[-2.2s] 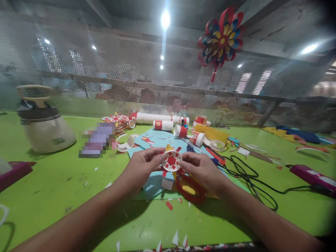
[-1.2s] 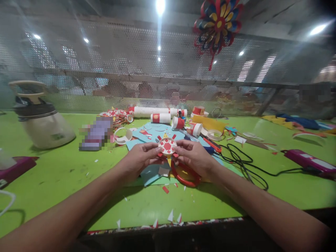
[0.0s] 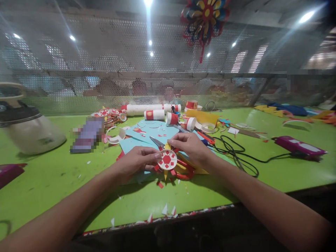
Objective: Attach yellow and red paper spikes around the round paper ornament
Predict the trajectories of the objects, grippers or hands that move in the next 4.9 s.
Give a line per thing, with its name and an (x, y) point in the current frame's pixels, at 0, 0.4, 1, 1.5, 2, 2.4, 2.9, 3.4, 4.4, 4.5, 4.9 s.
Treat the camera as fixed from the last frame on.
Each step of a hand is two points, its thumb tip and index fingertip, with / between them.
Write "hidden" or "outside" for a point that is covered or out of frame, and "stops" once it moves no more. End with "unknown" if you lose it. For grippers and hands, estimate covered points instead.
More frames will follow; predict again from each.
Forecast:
round red and white paper turtle ornament: (167, 160) (161, 150) (159, 148) (159, 148) (162, 152) (163, 153) (161, 151) (162, 152) (159, 147) stops
left hand: (163, 155)/(165, 160) (157, 149)/(160, 150) (155, 148)/(160, 149) (155, 147)/(158, 148) (158, 151)/(159, 150) (158, 151)/(159, 150) (157, 150)/(158, 150) (157, 150)/(159, 151) (154, 147)/(155, 147) (155, 147)/(155, 148) (153, 142)/(157, 146)
right hand: (167, 141)/(170, 147) (171, 130)/(171, 142) (165, 142)/(165, 153) (166, 139)/(166, 150) (167, 140)/(168, 148) (169, 138)/(169, 146) (169, 133)/(169, 148) (166, 141)/(168, 147) (169, 137)/(169, 145) (165, 141)/(167, 150) (161, 146)/(165, 154)

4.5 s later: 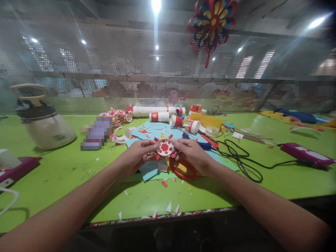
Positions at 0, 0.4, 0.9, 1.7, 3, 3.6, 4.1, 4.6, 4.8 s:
round red and white paper turtle ornament: (165, 148) (164, 149) (163, 150) (166, 145) (164, 147) (165, 149) (167, 154) (169, 159) (170, 159)
left hand: (161, 147)/(161, 148) (159, 142)/(163, 146) (159, 145)/(159, 147) (165, 153)/(167, 144) (160, 143)/(165, 148) (159, 144)/(165, 147) (163, 149)/(167, 152) (165, 153)/(167, 158) (166, 153)/(167, 158)
right hand: (171, 141)/(172, 151) (167, 146)/(170, 155) (166, 147)/(169, 155) (172, 142)/(170, 149) (167, 154)/(167, 154) (167, 161)/(174, 159) (174, 139)/(173, 147) (172, 145)/(173, 149) (172, 144)/(174, 150)

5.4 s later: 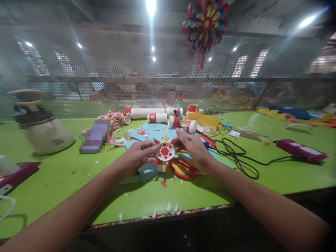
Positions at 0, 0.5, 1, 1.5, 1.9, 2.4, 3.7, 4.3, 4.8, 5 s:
round red and white paper turtle ornament: (165, 152) (161, 142) (159, 145) (156, 148) (154, 148) (162, 164) (161, 163) (160, 160) (153, 148) (153, 146)
left hand: (160, 147)/(161, 150) (155, 140)/(156, 142) (155, 141)/(156, 136) (156, 141)/(158, 141) (154, 138)/(157, 140) (167, 155)/(168, 159) (167, 154)/(165, 160) (165, 150)/(164, 152) (154, 137)/(154, 140) (153, 136)/(154, 139)
right hand: (177, 131)/(174, 145) (162, 155)/(165, 159) (161, 157)/(166, 160) (159, 162)/(165, 166) (164, 162)/(165, 164) (165, 149)/(167, 153) (166, 148)/(170, 154) (169, 141)/(170, 149) (164, 151)/(168, 156) (159, 162)/(161, 165)

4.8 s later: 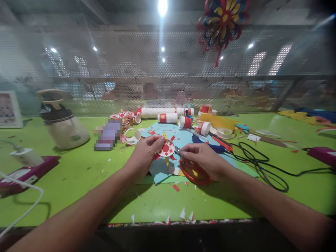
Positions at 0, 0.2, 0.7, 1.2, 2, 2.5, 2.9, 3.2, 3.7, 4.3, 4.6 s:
round red and white paper turtle ornament: (166, 148) (165, 147) (174, 163) (179, 165) (165, 151) (168, 151) (170, 152) (171, 152) (173, 154) (174, 154) (173, 150)
left hand: (167, 138)/(167, 141) (167, 137)/(167, 139) (178, 151)/(177, 151) (181, 161)/(181, 150) (166, 149)/(166, 146) (169, 149)/(169, 145) (170, 150)/(172, 147) (172, 152)/(173, 153) (172, 154)/(174, 158) (172, 157)/(178, 154) (173, 152)/(177, 146)
right hand: (177, 152)/(180, 158) (172, 164)/(173, 167) (181, 146)/(182, 152) (180, 149)/(184, 154) (177, 143)/(179, 159) (175, 148)/(176, 144) (175, 152)/(175, 142) (177, 152)/(177, 141) (179, 151)/(176, 142) (182, 145)/(179, 145) (182, 152)/(179, 140)

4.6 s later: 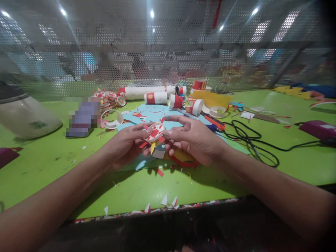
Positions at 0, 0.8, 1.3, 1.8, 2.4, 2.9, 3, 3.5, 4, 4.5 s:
left hand: (155, 135)/(160, 127) (153, 128)/(154, 121) (153, 128)/(156, 125) (153, 128)/(153, 117) (148, 121)/(149, 111) (151, 124)/(152, 113) (153, 125)/(153, 115) (157, 130)/(157, 122) (154, 135)/(156, 128) (153, 137)/(156, 136)
right hand: (164, 133)/(163, 119) (159, 140)/(164, 144) (159, 140)/(165, 144) (159, 140)/(164, 144) (162, 142)/(163, 147) (161, 143)/(164, 148) (161, 135)/(165, 144) (158, 135)/(162, 145) (163, 130)/(164, 140) (162, 130)/(163, 140)

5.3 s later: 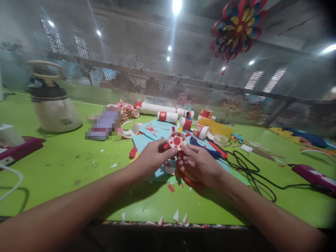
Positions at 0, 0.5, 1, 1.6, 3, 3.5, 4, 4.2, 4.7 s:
round red and white paper turtle ornament: (177, 141) (180, 145) (182, 154) (178, 152) (178, 153) (177, 153) (179, 153) stops
left hand: (182, 149)/(180, 150) (182, 153)/(183, 151) (183, 157)/(184, 161) (179, 156)/(173, 160) (182, 157)/(180, 156) (176, 158)/(176, 160) (181, 159)/(183, 157) (182, 159)/(185, 156) (183, 160)/(183, 160)
right hand: (182, 146)/(179, 153) (190, 146)/(188, 136) (186, 150)/(183, 149) (186, 152)/(184, 146) (186, 156)/(184, 155) (187, 158)/(181, 154) (189, 160)/(181, 156) (191, 160)/(183, 156) (192, 164)/(182, 161)

